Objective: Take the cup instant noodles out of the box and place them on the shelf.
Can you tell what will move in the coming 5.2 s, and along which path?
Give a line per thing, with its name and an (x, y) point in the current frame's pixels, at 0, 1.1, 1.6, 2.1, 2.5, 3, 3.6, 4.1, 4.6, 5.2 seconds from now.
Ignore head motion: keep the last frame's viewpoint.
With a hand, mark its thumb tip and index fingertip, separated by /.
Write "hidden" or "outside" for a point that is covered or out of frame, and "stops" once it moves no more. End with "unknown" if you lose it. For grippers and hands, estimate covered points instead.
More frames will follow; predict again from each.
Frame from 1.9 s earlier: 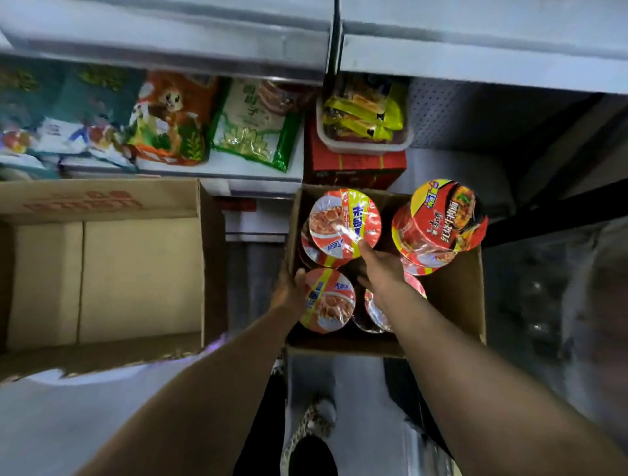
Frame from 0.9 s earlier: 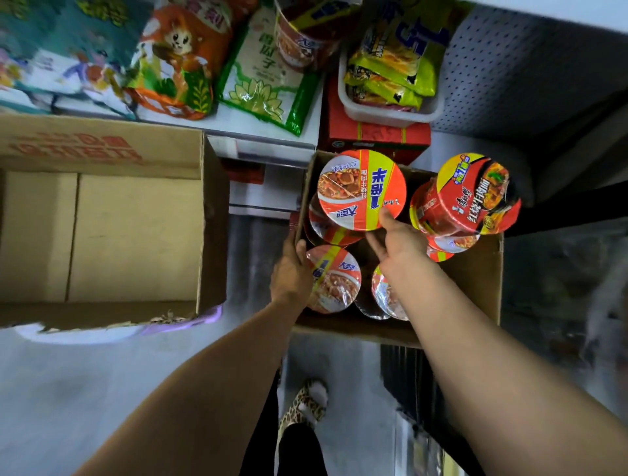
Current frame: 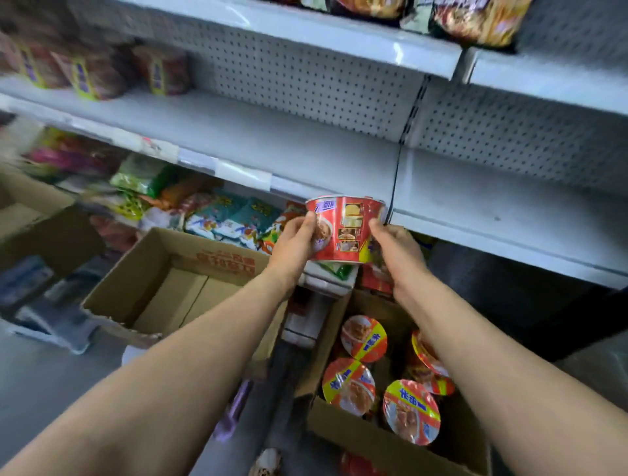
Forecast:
red noodle cup with yellow stripe: (343, 230) (173, 80) (140, 84) (136, 87) stops
left hand: (315, 209)/(319, 223) (157, 74)/(160, 73) (129, 93)/(117, 77) (127, 100)/(108, 82) (140, 93)/(114, 83) (252, 97)/(232, 86) (386, 218)/(361, 201) (350, 336)/(339, 332) (343, 357)/(341, 341) (341, 359)/(338, 342)
right hand: (372, 218)/(372, 232) (189, 102)/(200, 86) (154, 106)/(168, 85) (153, 106)/(161, 86) (190, 102)/(202, 82) (306, 114)/(323, 90) (446, 228)/(466, 216) (391, 326)/(396, 328) (371, 371)/(379, 378) (364, 380)/(371, 383)

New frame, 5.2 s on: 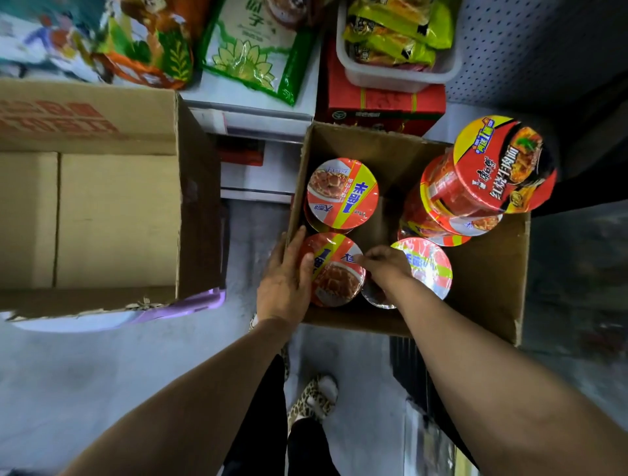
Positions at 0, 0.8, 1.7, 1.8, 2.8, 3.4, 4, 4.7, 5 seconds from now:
red noodle cup with yellow stripe: (333, 269) (363, 257) hidden hidden hidden outside hidden hidden hidden
right hand: (351, 255)/(361, 258) (407, 249)/(416, 259) unknown

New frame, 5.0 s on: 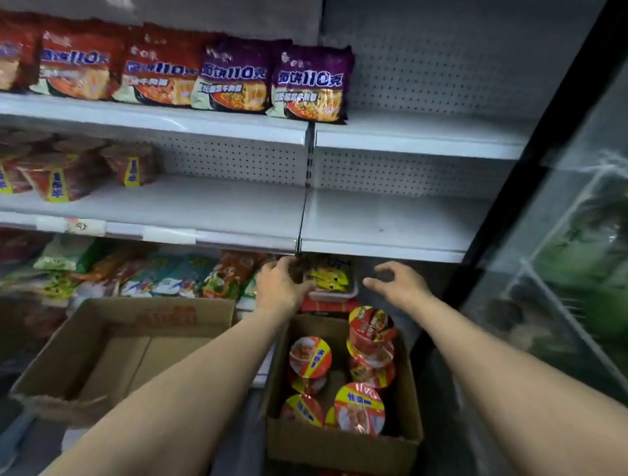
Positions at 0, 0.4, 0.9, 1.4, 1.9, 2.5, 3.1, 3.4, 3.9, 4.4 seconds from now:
red noodle cup with yellow stripe: (359, 409) (359, 409) (352, 397) (349, 409) (335, 404) (328, 379) (283, 301) (234, 250) (152, 197) (111, 181)
left hand: (314, 282)/(293, 261) (314, 364)/(297, 350) (303, 382)/(290, 368) (310, 387)/(291, 379) (311, 385)/(292, 378) (301, 372)/(290, 370) (258, 285)/(263, 291) (210, 233)/(212, 233) (130, 187)/(131, 194) (97, 180)/(84, 175)
right hand: (362, 279)/(373, 270) (363, 355)/(367, 358) (346, 385)/(352, 390) (354, 397)/(371, 401) (349, 397)/(356, 400) (345, 379)/(351, 384) (313, 284)/(314, 290) (265, 225)/(264, 227) (166, 198)/(182, 182) (119, 189)/(133, 166)

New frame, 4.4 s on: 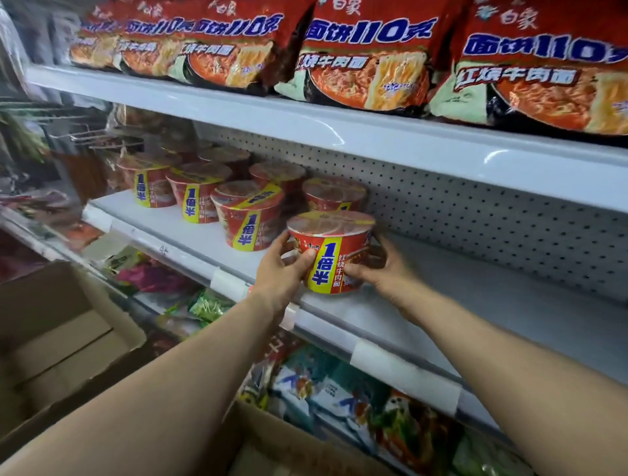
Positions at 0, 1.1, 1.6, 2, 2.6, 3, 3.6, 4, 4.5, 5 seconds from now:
red noodle cup with yellow stripe: (331, 251) (310, 238) stops
red noodle cup with yellow stripe: outside outside outside outside outside outside outside outside outside (510, 326)
left hand: (314, 249)/(292, 231) (380, 273)/(336, 232) outside outside outside outside outside outside outside (500, 318)/(445, 274)
right hand: (340, 269)/(362, 228) (441, 287)/(465, 247) outside outside outside outside outside outside outside (560, 331)/(552, 318)

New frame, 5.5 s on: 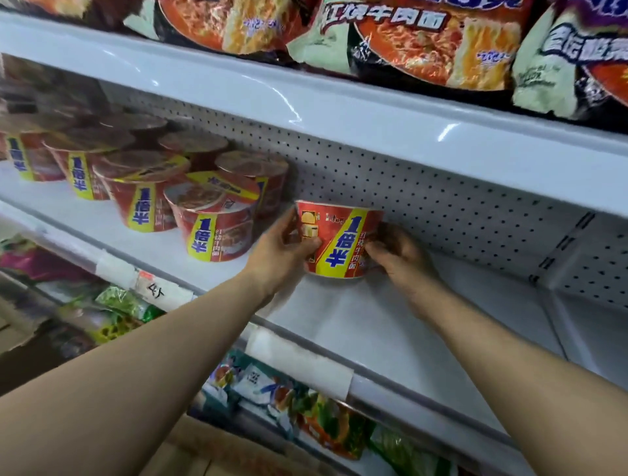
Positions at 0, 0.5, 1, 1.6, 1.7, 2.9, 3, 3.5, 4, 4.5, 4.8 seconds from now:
red noodle cup with yellow stripe: (338, 239) (321, 210) (321, 204) stops
left hand: (315, 247)/(305, 215) (320, 231)/(292, 186) (428, 273)/(394, 204) unknown
right hand: (363, 243)/(365, 229) (343, 236)/(361, 205) (500, 282)/(514, 235) unknown

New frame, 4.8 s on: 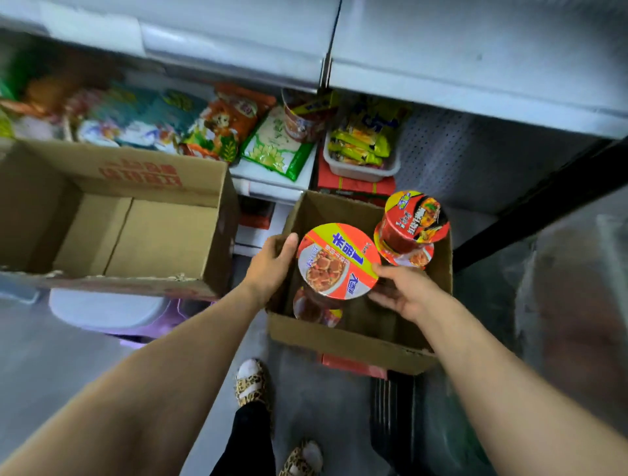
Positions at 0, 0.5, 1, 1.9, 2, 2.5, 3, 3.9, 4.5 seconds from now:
red noodle cup with yellow stripe: (338, 263) (246, 47) outside outside outside outside outside hidden hidden
left hand: (296, 235)/(290, 242) outside/(234, 33) outside outside outside outside (308, 11)/outside (300, 256)/(276, 241) (303, 256)/(286, 253)
right hand: (368, 268)/(372, 266) (311, 49)/(322, 59) outside outside outside outside (371, 25)/outside (331, 260)/(339, 260) (324, 298)/(336, 304)

